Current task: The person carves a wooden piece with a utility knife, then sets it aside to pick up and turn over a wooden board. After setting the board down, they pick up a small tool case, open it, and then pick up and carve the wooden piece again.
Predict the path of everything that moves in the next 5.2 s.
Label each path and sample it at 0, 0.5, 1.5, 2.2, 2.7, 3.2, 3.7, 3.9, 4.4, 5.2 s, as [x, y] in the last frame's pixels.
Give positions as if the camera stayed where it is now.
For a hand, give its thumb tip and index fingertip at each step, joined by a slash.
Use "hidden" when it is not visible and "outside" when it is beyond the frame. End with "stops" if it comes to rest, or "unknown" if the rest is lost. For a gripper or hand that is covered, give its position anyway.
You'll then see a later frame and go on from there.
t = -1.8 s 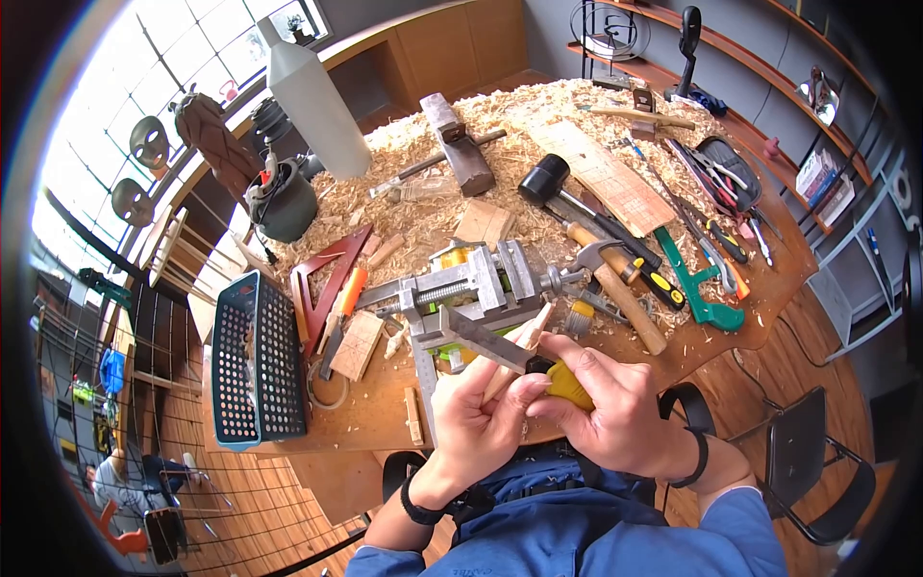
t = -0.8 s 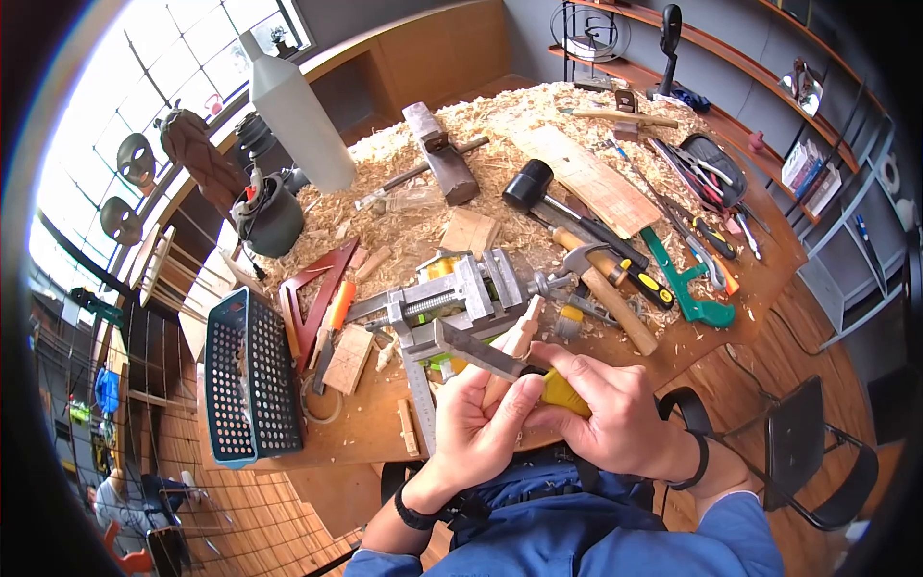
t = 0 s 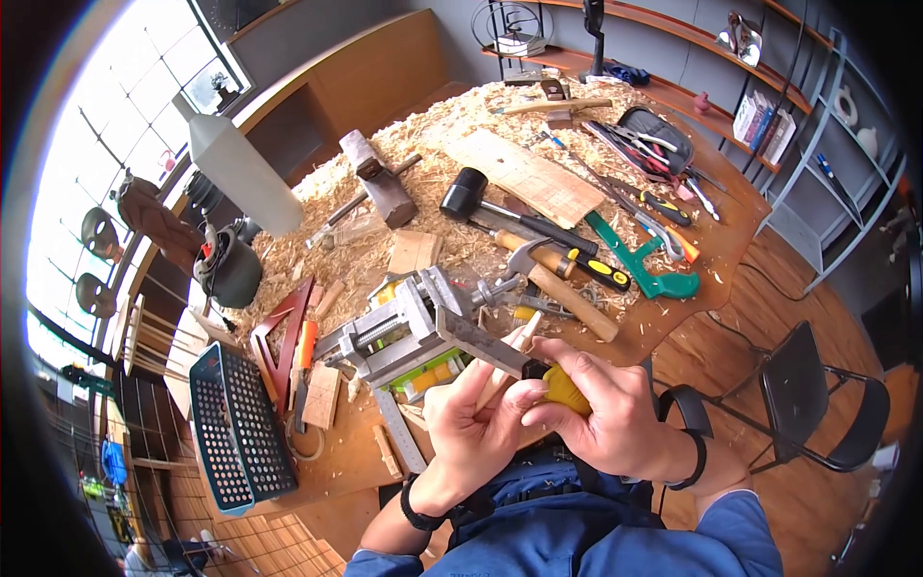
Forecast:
yellow utility knife: [545, 375] [586, 339] [477, 384] [487, 383] [553, 325] [564, 321] [564, 332] [540, 337] [580, 316] [564, 280]
small carved wooden piece: [511, 358] [510, 345] [456, 350] [470, 345] [484, 358] [500, 368] [495, 359] [449, 366] [525, 387] [485, 334]
left hand: [538, 379]/[523, 334] [505, 361]/[520, 315] [478, 391]/[459, 337] [489, 395]/[464, 335] [485, 395]/[477, 320] [508, 403]/[498, 327] [515, 391]/[502, 340] [481, 375]/[447, 349] [512, 395]/[522, 352] [502, 376]/[492, 332]
right hand: [522, 417]/[543, 338] [567, 373]/[587, 320] [493, 413]/[480, 354] [501, 409]/[489, 354] [513, 357]/[519, 313] [520, 346]/[518, 318] [513, 357]/[518, 322] [505, 363]/[514, 345] [534, 330]/[530, 325] [533, 290]/[537, 290]

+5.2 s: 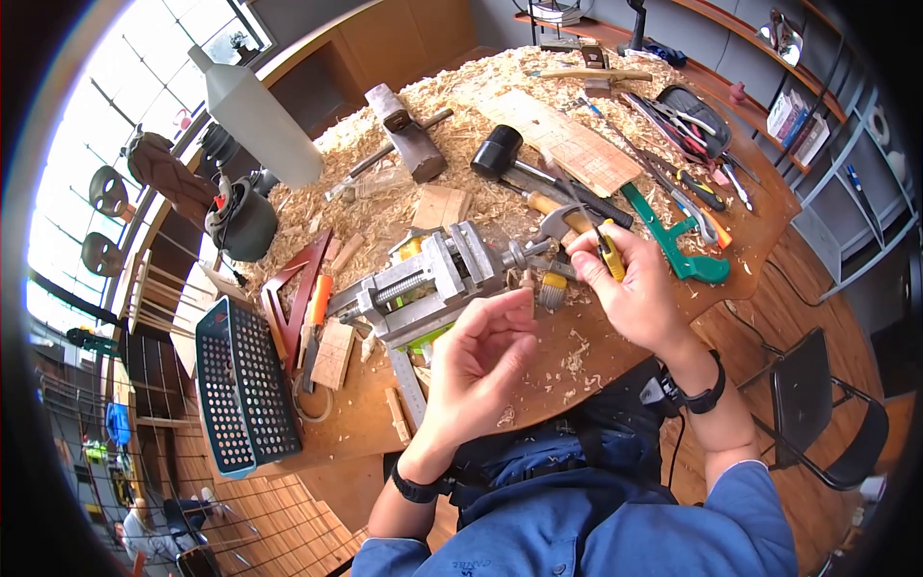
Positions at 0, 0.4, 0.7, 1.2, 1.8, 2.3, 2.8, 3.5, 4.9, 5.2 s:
yellow utility knife: [606, 248] [560, 347] [543, 359] [595, 281] [562, 295] [517, 354] [535, 350] [521, 323] [512, 342] [513, 348]
small carved wooden piece: [526, 290] [526, 290] [535, 293] [532, 302] [460, 334] [413, 361] [430, 350] [430, 343] [443, 315] [449, 317]
left hand: [533, 344]/[526, 296] [333, 320]/[381, 345] [357, 310]/[342, 285] [417, 323]/[447, 316] [491, 352]/[514, 329] [492, 381]/[432, 277] [496, 378]/[434, 273] [457, 347]/[409, 270] [493, 351]/[471, 289] [499, 359]/[480, 301]
right hand: [572, 256]/[576, 256] [571, 337]/[546, 330] [549, 342]/[540, 339] [560, 296]/[549, 283] [528, 326]/[527, 267] [505, 372]/[497, 331] [522, 368]/[522, 332] [534, 349]/[510, 271] [519, 372]/[506, 306] [517, 376]/[507, 314]

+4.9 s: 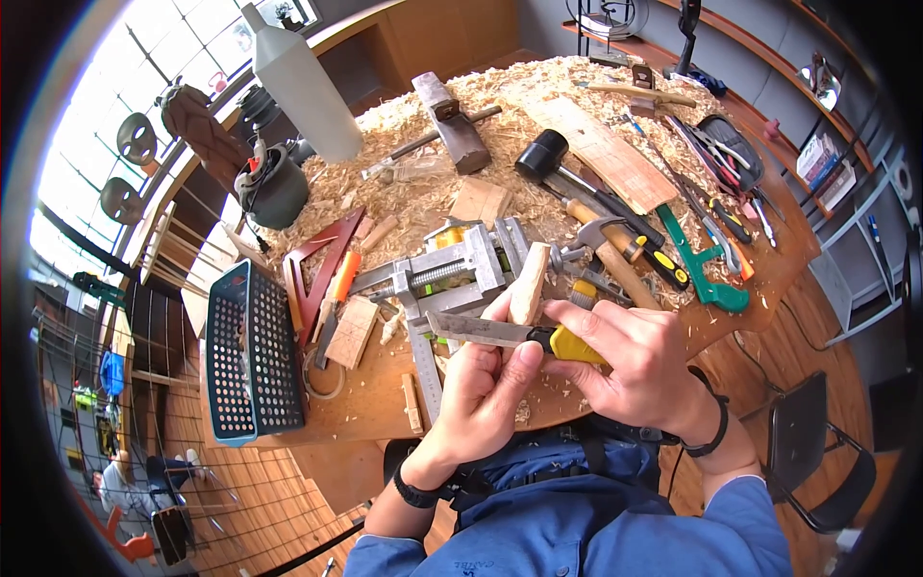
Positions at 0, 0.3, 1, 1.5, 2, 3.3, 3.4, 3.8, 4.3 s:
yellow utility knife: [552, 340] [553, 346] [545, 359] [549, 360] [550, 351] [549, 351] [546, 355] [545, 358] [570, 313]
left hand: [533, 346]/[516, 283] [537, 356]/[523, 296] [534, 359]/[519, 305] [536, 360]/[524, 307] [535, 355]/[514, 301] [538, 353]/[518, 303] [539, 350]/[516, 290] [544, 368]/[522, 289] [500, 332]/[528, 289]
right hand: [554, 370]/[553, 305] [552, 374]/[553, 312] [542, 385]/[547, 325] [542, 390]/[548, 326] [536, 387]/[547, 320] [536, 389]/[548, 321] [535, 391]/[545, 325] [535, 394]/[539, 327] [560, 348]/[572, 289]

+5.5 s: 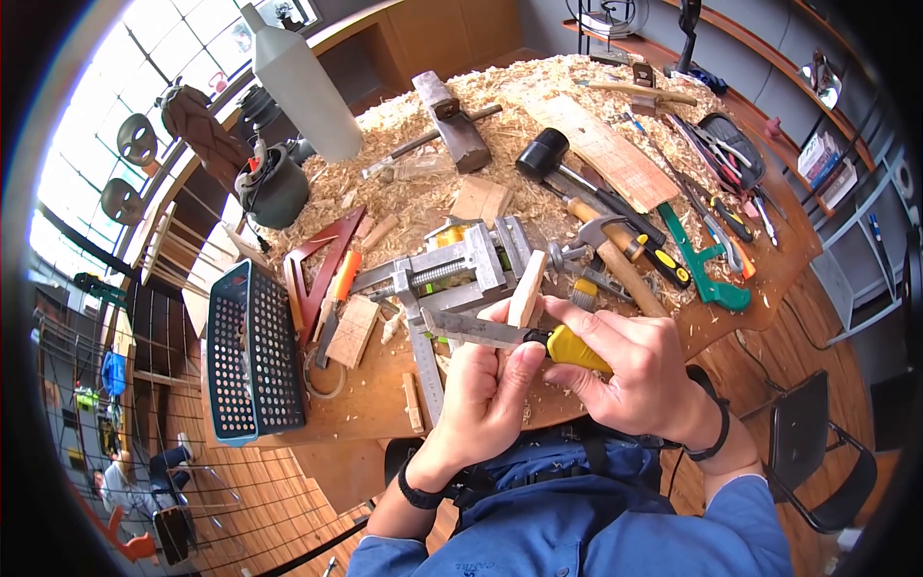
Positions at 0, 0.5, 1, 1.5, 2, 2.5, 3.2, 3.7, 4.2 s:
yellow utility knife: [549, 342] [546, 340] [550, 342] [551, 344] [550, 342] [548, 340] [554, 247] [544, 275] [563, 262]
small carved wooden piece: [522, 301] [514, 302] [520, 303] [526, 304] [528, 305] [521, 304] [457, 264] [467, 266] [499, 283]
left hand: [537, 348]/[526, 291] [528, 347]/[512, 299] [543, 352]/[512, 295] [541, 355]/[519, 303] [541, 354]/[519, 302] [539, 347]/[515, 309] [433, 285]/[480, 239] [455, 297]/[492, 249] [513, 320]/[481, 235]
right hand: [546, 379]/[555, 297] [538, 376]/[556, 296] [541, 378]/[558, 302] [542, 384]/[555, 316] [543, 385]/[556, 315] [537, 380]/[553, 309] [561, 288]/[566, 246] [559, 312]/[568, 250] [577, 290]/[571, 260]

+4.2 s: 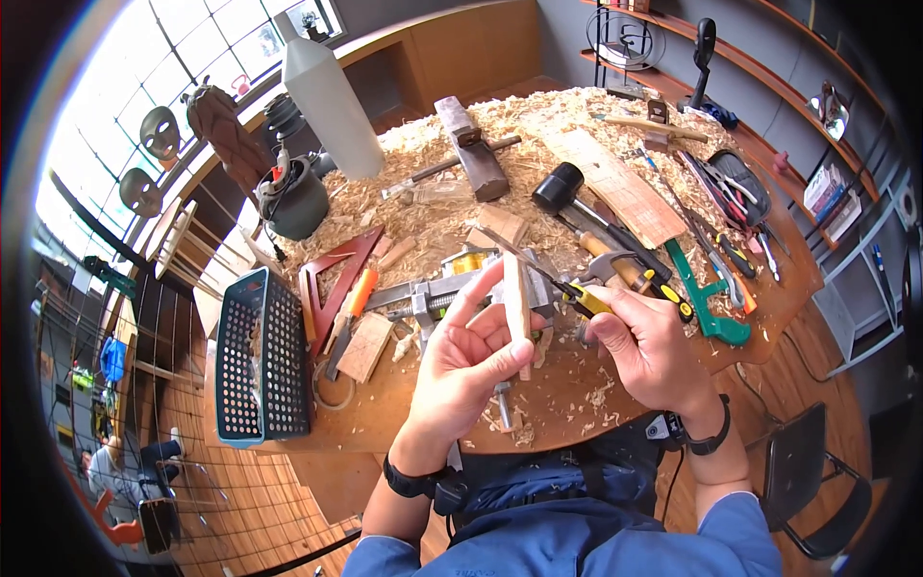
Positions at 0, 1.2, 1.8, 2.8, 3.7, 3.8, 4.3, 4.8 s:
yellow utility knife: [577, 296] [578, 297] [605, 279] [551, 331] [551, 336] [551, 334] [554, 333] [561, 327]
left hand: [528, 346]/[502, 266] [516, 329]/[491, 298] [538, 343]/[551, 308] [524, 346]/[523, 293] [527, 345]/[526, 311] [528, 347]/[530, 313] [522, 345]/[527, 293] [510, 338]/[527, 291]
right hand: [588, 322]/[584, 294] [576, 337]/[586, 316] [596, 317]/[592, 286] [563, 360]/[560, 302] [560, 371]/[559, 309] [560, 371]/[560, 309] [562, 366]/[564, 310] [568, 359]/[575, 317]

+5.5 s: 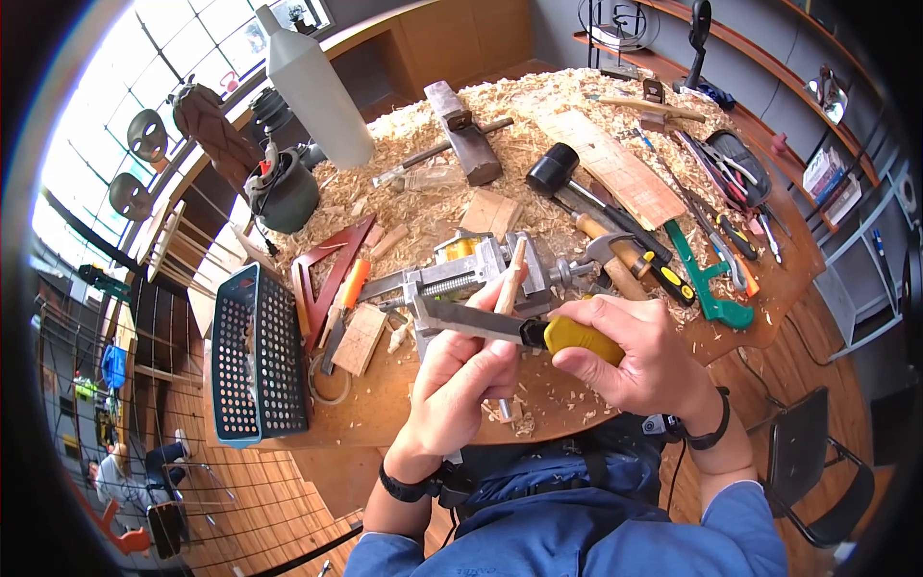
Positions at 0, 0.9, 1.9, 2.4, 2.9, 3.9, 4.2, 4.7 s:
yellow utility knife: [545, 335] [545, 329] [585, 248] [555, 276] [546, 316] [540, 323] stops
small carved wooden piece: [508, 293] [506, 295] [477, 297] [517, 303] [499, 295] [506, 290] [506, 292] [515, 297]
left hand: [510, 341]/[510, 275] [521, 344]/[497, 281] [584, 374]/[472, 261] [605, 391]/[487, 267] [523, 348]/[516, 273] [529, 335]/[514, 287] [526, 337]/[515, 292] [531, 341]/[521, 295]
right hand: [554, 366]/[564, 319] [553, 367]/[563, 313] [580, 299]/[595, 255] [569, 324]/[582, 246] [561, 350]/[560, 276] [557, 361]/[551, 286] [551, 361]/[549, 284] [552, 368]/[546, 288]

